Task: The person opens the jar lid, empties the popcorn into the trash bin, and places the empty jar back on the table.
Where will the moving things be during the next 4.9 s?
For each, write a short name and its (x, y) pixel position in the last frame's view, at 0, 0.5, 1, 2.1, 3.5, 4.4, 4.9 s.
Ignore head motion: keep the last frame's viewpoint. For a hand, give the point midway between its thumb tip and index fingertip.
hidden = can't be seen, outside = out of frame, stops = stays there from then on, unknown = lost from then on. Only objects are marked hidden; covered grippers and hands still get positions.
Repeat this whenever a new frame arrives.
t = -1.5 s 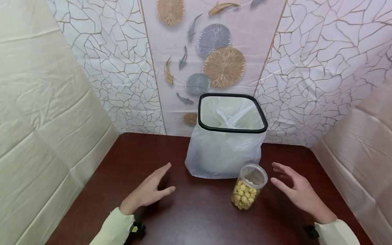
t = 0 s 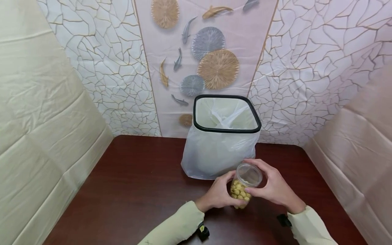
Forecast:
clear plastic jar: (244, 188) (240, 188) (225, 183) (173, 180) (179, 187) (185, 190) (181, 185)
clear round jar lid: (249, 174) (247, 175) (237, 177) (201, 184) (207, 189) stops
yellow popcorn: (240, 193) (236, 191) (220, 186) (161, 177) (173, 187) (186, 193) (178, 187)
left hand: (247, 185) (248, 186) (233, 183) (185, 174) (192, 182) (197, 187) (194, 183)
right hand: (247, 174) (245, 174) (235, 176) (206, 183) (209, 188) (213, 186) (212, 184)

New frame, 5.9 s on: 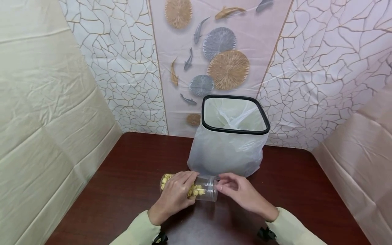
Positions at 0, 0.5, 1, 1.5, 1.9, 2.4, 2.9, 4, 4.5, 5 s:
clear plastic jar: (187, 186) (187, 186) (189, 187) (189, 186) (190, 186) (178, 183) (176, 176) (182, 110) (189, 101) (197, 97)
clear round jar lid: (214, 189) (215, 188) (217, 188) (217, 188) (226, 190) (247, 210) (251, 211) stops
yellow popcorn: (184, 187) (184, 187) (185, 187) (186, 187) (190, 190) (176, 186) (173, 180) (181, 114) (183, 103) (205, 105)
left hand: (200, 183) (200, 184) (201, 184) (202, 184) (198, 183) (185, 181) (181, 175) (194, 110) (201, 104) (209, 94)
right hand: (220, 181) (216, 188) (221, 180) (218, 187) (227, 189) (248, 208) (251, 206) (263, 118) unknown

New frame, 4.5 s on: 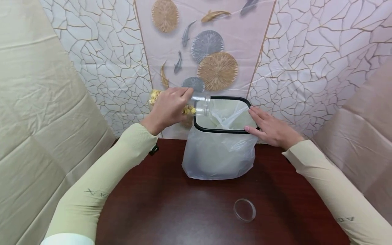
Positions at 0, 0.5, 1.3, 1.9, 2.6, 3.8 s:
clear plastic jar: (179, 103) (187, 99) (198, 96) (195, 97) (188, 104) (168, 158)
yellow popcorn: (173, 105) (195, 106) (216, 123) hidden hidden hidden
left hand: (191, 106) (199, 95) (218, 93) (208, 90) (195, 108) (177, 152)

